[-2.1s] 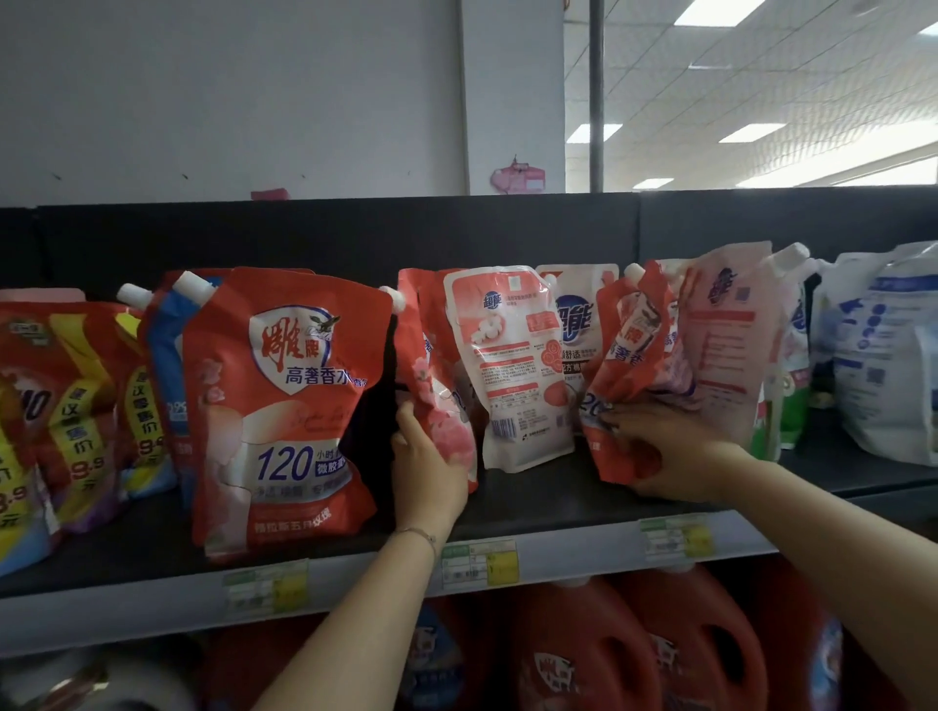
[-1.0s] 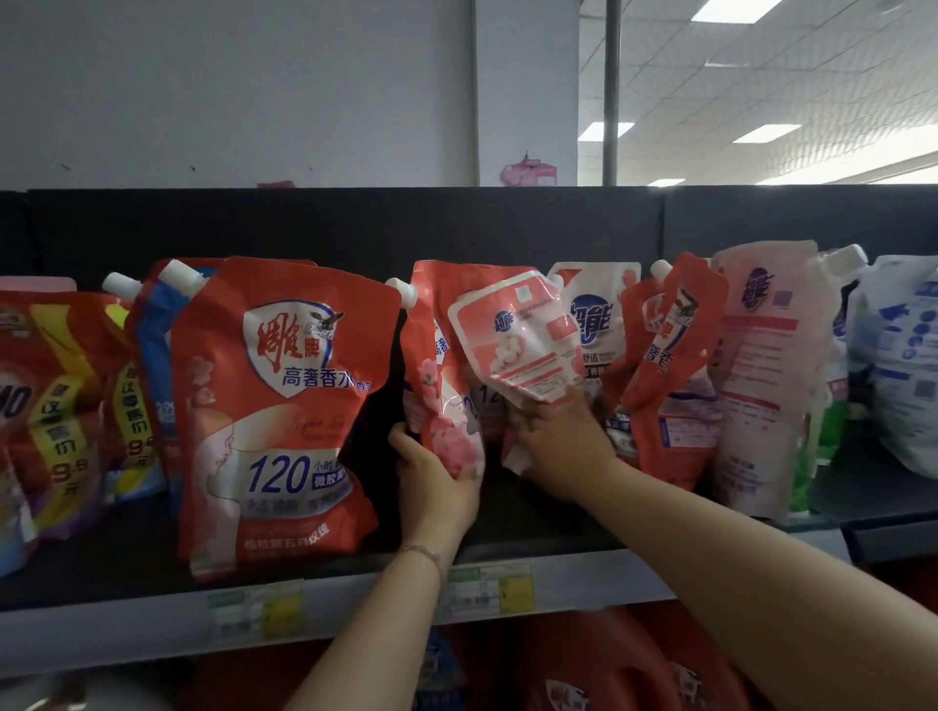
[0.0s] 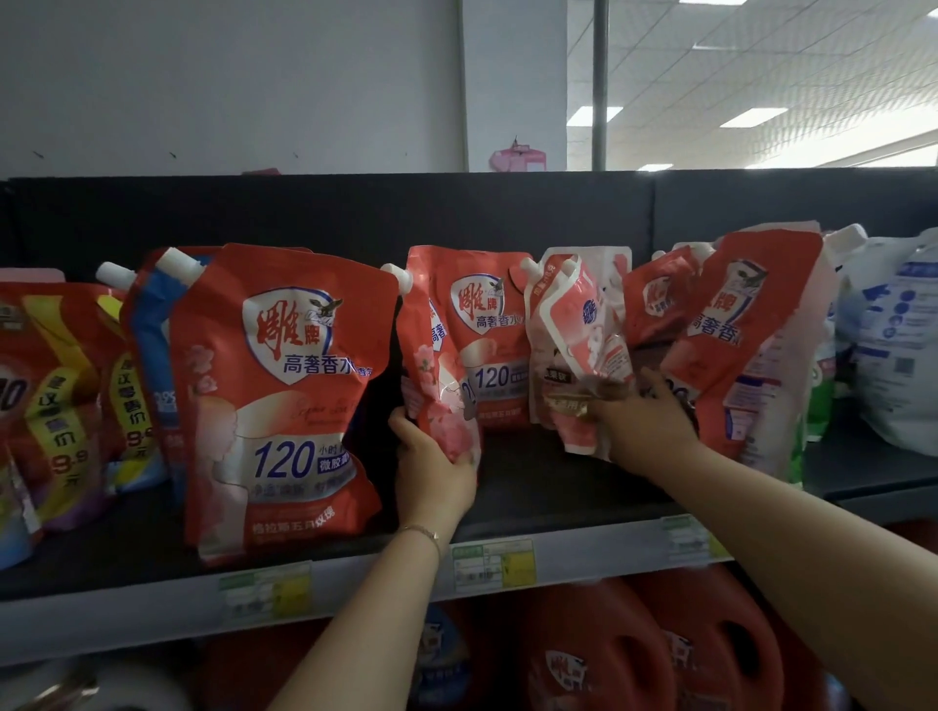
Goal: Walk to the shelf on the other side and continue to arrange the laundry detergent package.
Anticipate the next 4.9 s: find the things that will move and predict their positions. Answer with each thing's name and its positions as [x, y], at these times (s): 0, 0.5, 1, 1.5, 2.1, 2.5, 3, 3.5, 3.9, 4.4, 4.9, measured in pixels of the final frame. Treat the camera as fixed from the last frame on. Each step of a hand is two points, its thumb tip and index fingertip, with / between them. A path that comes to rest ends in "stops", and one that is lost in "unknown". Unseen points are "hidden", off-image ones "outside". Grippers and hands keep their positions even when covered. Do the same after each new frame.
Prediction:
red detergent pouch: [437, 381] [446, 361] [451, 362] [475, 366] [491, 358] [496, 355] [485, 352] [486, 360] [475, 354] [475, 349] [461, 341]
left hand: [472, 439]/[407, 408] [486, 444]/[435, 414] [464, 458]/[464, 410] [433, 436]/[431, 438] [441, 390]/[420, 388] [432, 391]/[434, 387] [394, 386]/[370, 392] [416, 335]/[435, 350] [398, 325]/[369, 325] [461, 402]/[456, 402] [459, 444]/[438, 403]
right hand: [603, 427]/[579, 399] [526, 443]/[525, 399] [465, 472]/[473, 359] [466, 441]/[485, 357] [483, 424]/[503, 356] [473, 425]/[502, 355] [471, 437]/[486, 367] [469, 430]/[504, 357] [468, 442]/[484, 368] [479, 448]/[490, 440] [469, 468]/[460, 427]

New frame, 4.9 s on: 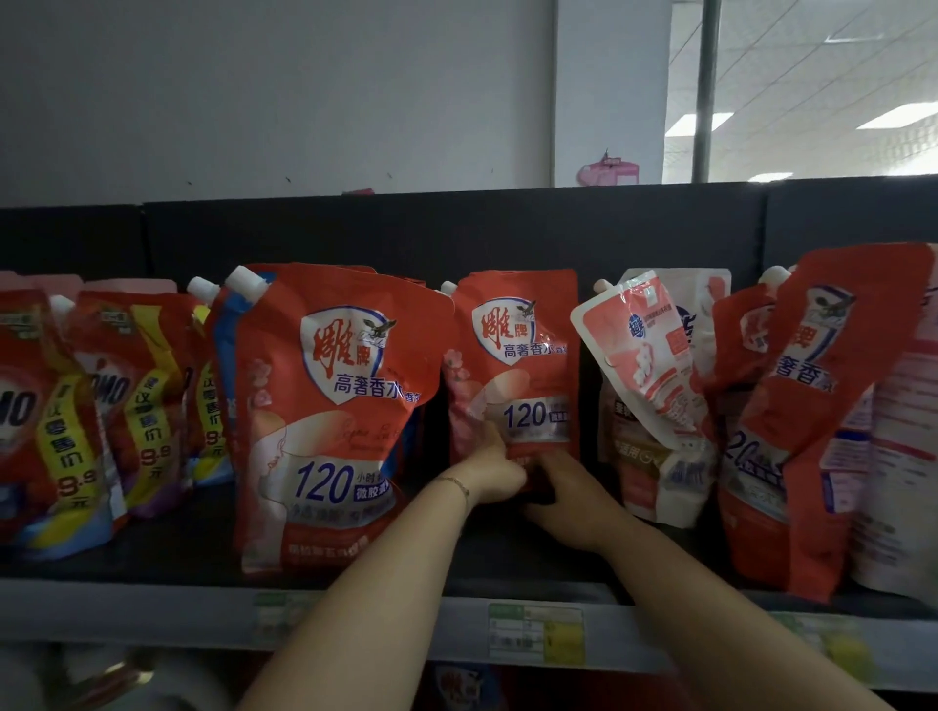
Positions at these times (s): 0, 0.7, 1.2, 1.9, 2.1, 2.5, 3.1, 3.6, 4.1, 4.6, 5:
red detergent pouch: [514, 374] [488, 397] stops
red detergent pouch: [334, 415] [334, 415] [334, 418] [361, 419] [405, 416] [499, 416] stops
left hand: [513, 479]/[496, 431] [506, 506]/[513, 492] [288, 478]/[287, 467] [320, 533]/[275, 480] [371, 536]/[322, 476] [472, 524]/[413, 473] [473, 536]/[415, 480] [472, 534]/[417, 485] [474, 529]/[415, 485] [493, 514]/[427, 479] [472, 556]/[430, 483]
right hand: [522, 509]/[515, 461] [511, 478]/[508, 472] [367, 507]/[374, 464] [364, 509]/[378, 475] [413, 506]/[434, 468] [514, 497]/[553, 470] [574, 469]/[550, 461] [577, 462]/[564, 472] [592, 473]/[576, 484] [537, 533]/[536, 467] [512, 553]/[484, 433]

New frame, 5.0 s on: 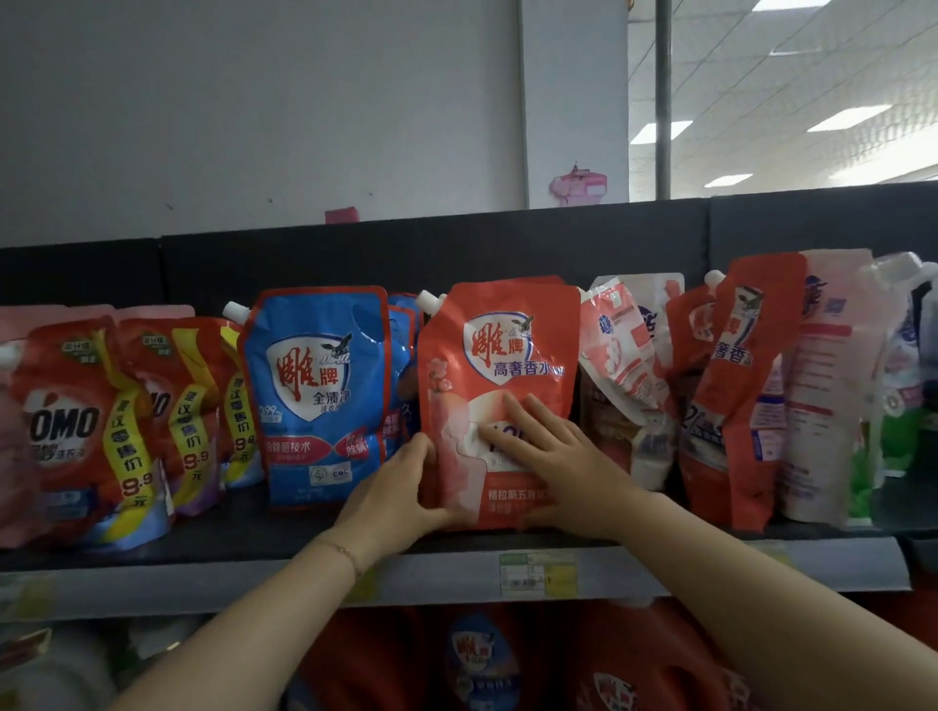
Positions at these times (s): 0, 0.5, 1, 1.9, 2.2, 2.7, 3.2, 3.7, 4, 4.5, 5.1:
red detergent pouch: [497, 402] [499, 393] stops
red detergent pouch: [740, 388] [740, 388] [740, 388] [740, 388] [740, 388] [740, 388] [737, 372] [727, 375] [729, 370] [618, 326] [536, 359]
left hand: [482, 519]/[442, 464] [477, 496]/[489, 399] [482, 482]/[483, 387] [489, 467]/[493, 392] [519, 457]/[518, 428] [761, 482]/[732, 475] [761, 465]/[753, 463] [733, 500]/[742, 474] [646, 447]/[621, 445] [553, 360]/[617, 382] [429, 359]/[454, 400]
right hand: [514, 517]/[485, 419] [517, 480]/[492, 409] [526, 496]/[494, 402] [513, 475]/[489, 413] [574, 462]/[578, 453] [737, 447]/[755, 456] [720, 417]/[750, 452] [734, 406]/[723, 419] [788, 374]/[754, 383] [716, 307]/[690, 344] [600, 344]/[593, 371]

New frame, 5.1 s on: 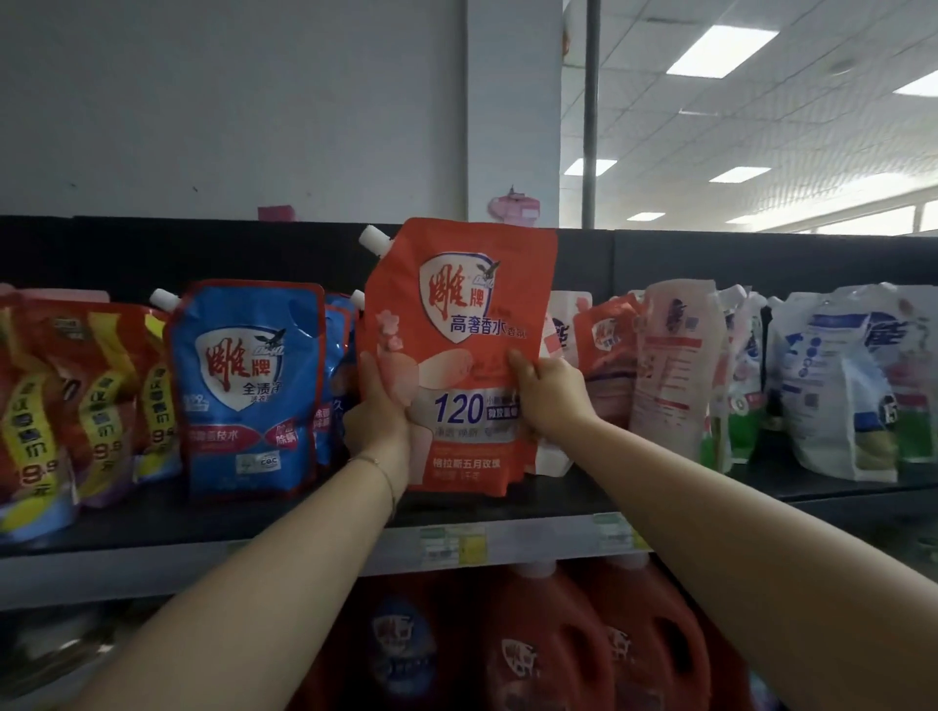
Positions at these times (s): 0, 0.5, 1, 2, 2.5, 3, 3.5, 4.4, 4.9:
red detergent pouch: [460, 356] [437, 390] [438, 386] [423, 387] stops
red detergent pouch: [607, 359] [607, 359] [607, 359] [621, 361] [621, 359] [635, 368] [622, 376] [635, 392] [671, 397]
left hand: [363, 351]/[385, 392] [360, 390]/[368, 414] [427, 399]/[422, 395] [602, 378]/[582, 346] [590, 348]/[588, 363] [602, 322]/[591, 337] [609, 303]/[605, 320] [577, 385]/[584, 407] [636, 394]/[634, 403]
right hand: [513, 344]/[509, 368] [493, 395]/[488, 411] [496, 414]/[506, 411] [614, 459]/[607, 445] [617, 454]/[603, 422] [638, 449]/[627, 427] [599, 426]/[610, 406] [624, 404]/[620, 403] [678, 391]/[660, 392]

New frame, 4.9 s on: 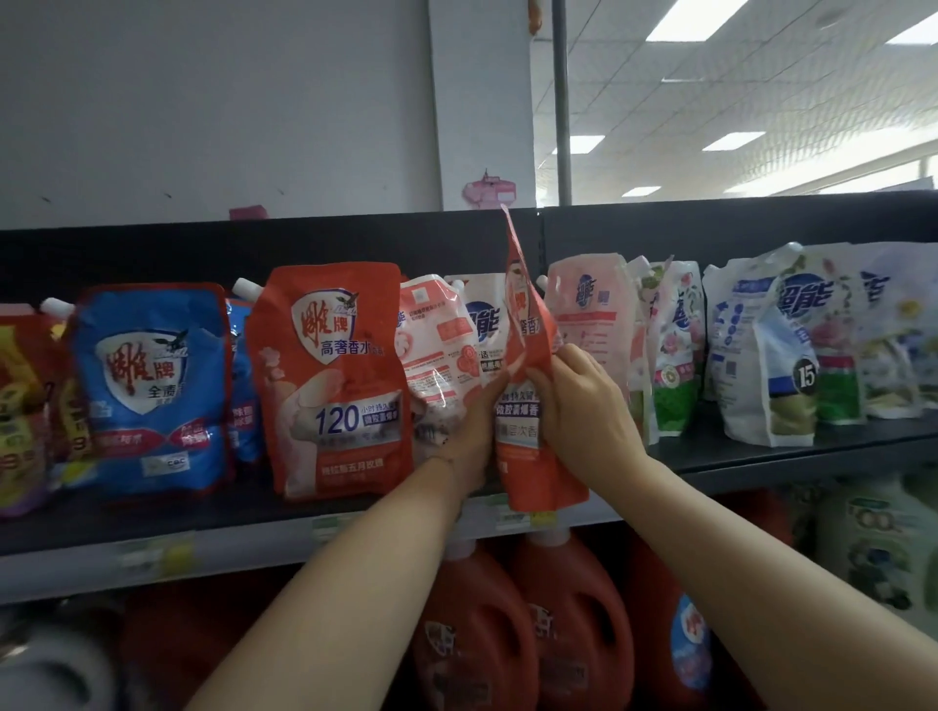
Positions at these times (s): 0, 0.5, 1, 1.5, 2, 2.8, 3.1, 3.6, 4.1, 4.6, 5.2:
red detergent pouch: [533, 374] [425, 380] [317, 355] [318, 375] [315, 376] [324, 374] [327, 373] [325, 374] [313, 376] stops
left hand: [518, 373]/[529, 382] [392, 384]/[412, 385] [262, 389]/[248, 408] [319, 427]/[247, 383] [333, 443]/[330, 386] [328, 469]/[328, 389] [330, 466]/[331, 391] [325, 469]/[327, 393] [289, 485]/[310, 409] [341, 470]/[351, 451] [451, 455]/[446, 412]
right hand: [535, 367]/[528, 369] [448, 387]/[455, 385] [375, 357]/[362, 390] [378, 362]/[429, 364] [310, 478]/[293, 401] [324, 452]/[297, 405] [326, 451]/[301, 408] [323, 456]/[296, 413] [323, 468]/[289, 413] [400, 482]/[386, 451] [473, 440]/[468, 427]

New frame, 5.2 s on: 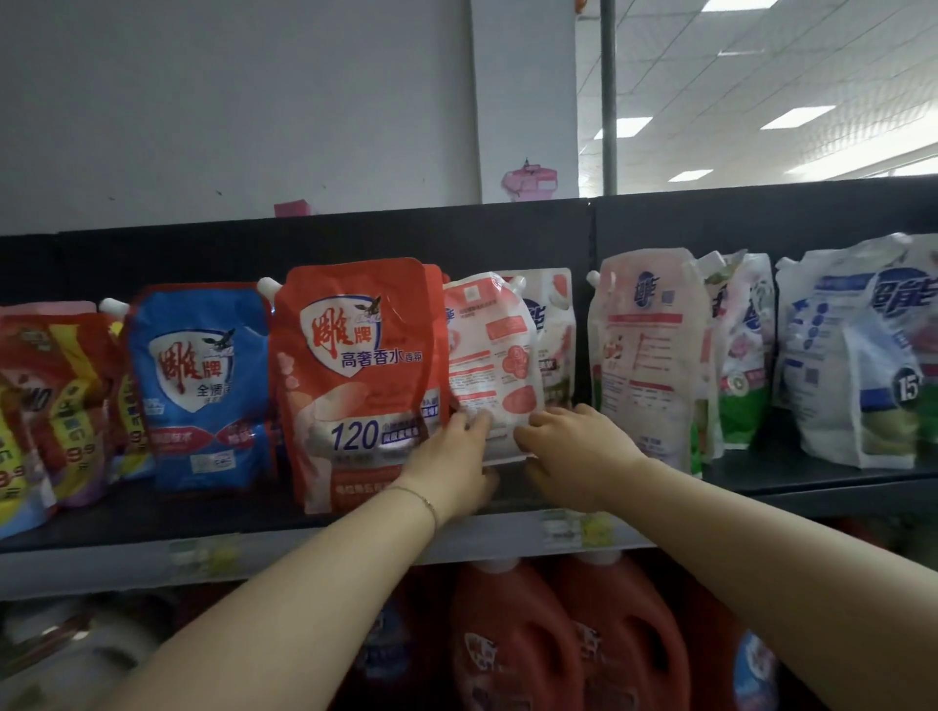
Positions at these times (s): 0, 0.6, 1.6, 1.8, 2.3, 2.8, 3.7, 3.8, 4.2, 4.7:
small white and pink detergent pouch: [491, 364] [492, 355] [502, 352] [509, 353] [509, 356] [512, 355] [513, 361] [512, 363] [511, 378] [527, 364]
left hand: [496, 466]/[491, 419] [501, 405]/[464, 389] [530, 378]/[520, 362] [540, 380]/[531, 360] [507, 361]/[473, 352] [477, 349]/[472, 343] [472, 363]/[485, 373] [473, 372]/[479, 390] [474, 381]/[496, 387] [482, 383]/[489, 388]
right hand: [520, 452]/[514, 437] [504, 397]/[516, 370] [518, 362]/[540, 345] [529, 363]/[531, 361] [526, 373]/[527, 381] [491, 401]/[515, 369] [502, 385]/[532, 354] [503, 387]/[533, 352] [528, 408]/[517, 380] [550, 384]/[571, 365]

